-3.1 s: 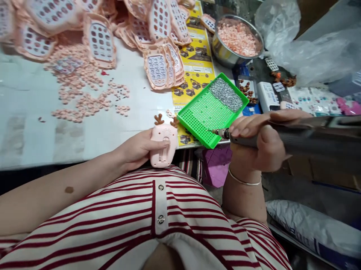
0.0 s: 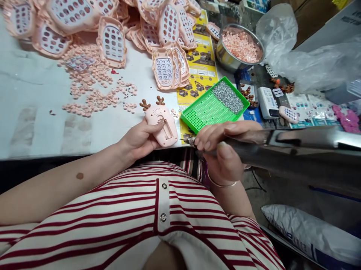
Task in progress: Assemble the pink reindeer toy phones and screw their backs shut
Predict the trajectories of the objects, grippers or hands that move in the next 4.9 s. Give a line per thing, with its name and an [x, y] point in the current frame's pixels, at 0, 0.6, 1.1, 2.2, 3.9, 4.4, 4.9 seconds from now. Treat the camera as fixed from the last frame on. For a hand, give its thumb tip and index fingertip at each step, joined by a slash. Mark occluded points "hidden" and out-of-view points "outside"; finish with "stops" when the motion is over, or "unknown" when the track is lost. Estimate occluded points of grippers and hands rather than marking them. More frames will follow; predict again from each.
grey electric screwdriver: [288, 152] [279, 143] [281, 149] [304, 128] hidden [261, 115] [261, 115]
pink reindeer toy phone: [161, 125] [162, 125] [165, 127] [163, 124] [156, 118] [127, 118] [126, 107]
left hand: [167, 123]/[167, 111] [168, 122]/[169, 111] [170, 125]/[171, 112] [169, 123]/[166, 110] [166, 117]/[163, 108] [120, 129]/[147, 103] [97, 124]/[119, 105]
right hand: [217, 145]/[232, 130] [189, 139]/[197, 126] [192, 145]/[192, 128] [242, 121]/[251, 115] unknown

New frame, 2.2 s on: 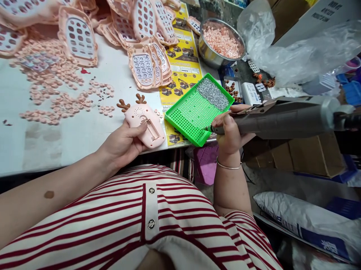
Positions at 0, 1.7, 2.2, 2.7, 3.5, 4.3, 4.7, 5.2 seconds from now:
grey electric screwdriver: [282, 120] hidden [236, 114] stops
pink reindeer toy phone: [145, 125] [135, 119] [93, 123] [91, 110] hidden hidden hidden hidden
antlered phone back shell with circuit board: hidden hidden hidden hidden hidden hidden [67, 95] [62, 117]
pink keypad front shell: [143, 67] [143, 67] [143, 67] [143, 67] [143, 67] [143, 67] [143, 67] [141, 54]
left hand: [151, 124]/[147, 110] [145, 117]/[142, 108] [78, 137]/[117, 104] [47, 133]/[80, 109] outside unknown

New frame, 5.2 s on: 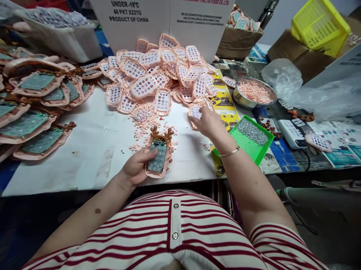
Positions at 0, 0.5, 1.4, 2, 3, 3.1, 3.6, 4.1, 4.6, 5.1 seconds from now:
antlered phone back shell with circuit board: [157, 157] [149, 148] [149, 157] [160, 179] [164, 152] [164, 153] [166, 156] [167, 162] [170, 161] [174, 164]
pink keypad front shell: [196, 113] [191, 115] [174, 151] [183, 152] [169, 152] [168, 152] [171, 156] [176, 163] [177, 159] [180, 163]
left hand: [161, 150]/[169, 148] [131, 129]/[157, 130] [138, 141]/[157, 138] [148, 166]/[173, 159] [174, 152]/[168, 143] [174, 153]/[168, 143] [173, 155]/[170, 140] [171, 157]/[172, 142] [171, 160]/[175, 146] [177, 169]/[175, 150]
right hand: [186, 119]/[192, 117] [194, 116]/[197, 114] [180, 146]/[171, 144] [194, 153]/[175, 155] [162, 171]/[167, 144] [162, 172]/[168, 144] [163, 176]/[168, 144] [168, 175]/[165, 170] [173, 169]/[167, 153] [178, 171]/[167, 157]

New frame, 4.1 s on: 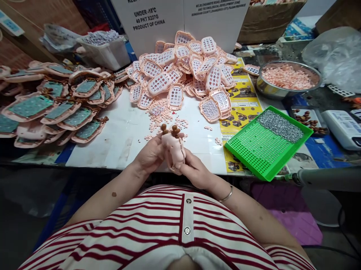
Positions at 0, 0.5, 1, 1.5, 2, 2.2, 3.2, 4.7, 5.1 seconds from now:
antlered phone back shell with circuit board: [172, 150] [174, 149] [176, 151] [176, 151] [177, 146] [176, 145] [178, 145] [185, 146] [194, 137]
pink keypad front shell: [180, 151] [181, 148] [182, 150] [183, 150] [181, 143] [181, 143] [183, 146] [185, 140] [195, 141]
left hand: [172, 143]/[179, 132] [174, 147]/[181, 136] [178, 155]/[179, 138] [183, 151]/[186, 133] [169, 141]/[171, 133] [172, 145]/[170, 137] [186, 142]/[183, 135] [184, 139]/[186, 135] [193, 143]/[191, 131]
right hand: [172, 162]/[170, 158] [175, 156]/[173, 142] [180, 157]/[171, 145] [183, 149]/[176, 150] [184, 155]/[179, 143] [181, 154]/[177, 140] [183, 156]/[180, 139] [184, 153]/[184, 142] [199, 139]/[198, 132]

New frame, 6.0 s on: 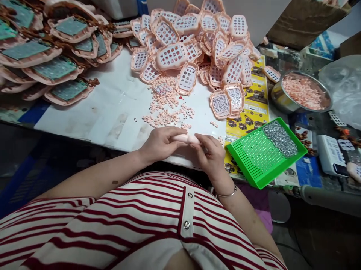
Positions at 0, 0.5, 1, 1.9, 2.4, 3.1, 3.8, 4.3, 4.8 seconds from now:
grey electric screwdriver: [333, 201] [333, 201] [333, 201] outside outside outside outside outside outside
antlered phone back shell with circuit board: [186, 140] [185, 136] [173, 125] [213, 166] [215, 168] [217, 168] [212, 170] stops
pink keypad front shell: [187, 142] [186, 139] [166, 127] hidden hidden hidden hidden hidden hidden
left hand: [186, 142]/[188, 134] [179, 136]/[180, 128] [171, 110]/[186, 116] [224, 164]/[220, 159] [226, 166]/[220, 162] [226, 169]/[222, 164] [224, 172]/[222, 160] [225, 171]/[223, 161] [222, 171]/[221, 161]
right hand: [192, 143]/[191, 134] [194, 137]/[195, 130] [220, 107]/[202, 114] outside/[337, 186] [328, 191]/[322, 179] [304, 182]/[303, 164] [299, 193]/[294, 165] unknown

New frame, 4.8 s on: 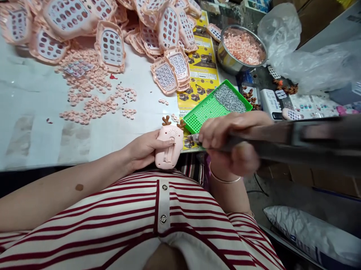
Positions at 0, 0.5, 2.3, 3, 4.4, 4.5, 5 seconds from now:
grey electric screwdriver: [300, 129] [307, 128] [264, 111] [309, 124] hidden hidden [309, 127]
antlered phone back shell with circuit board: [169, 147] [167, 142] [166, 144] [162, 133] stops
left hand: [178, 143]/[179, 133] [175, 138]/[174, 129] [175, 143]/[178, 132] [166, 129]/[168, 116] [167, 124]/[167, 114] stops

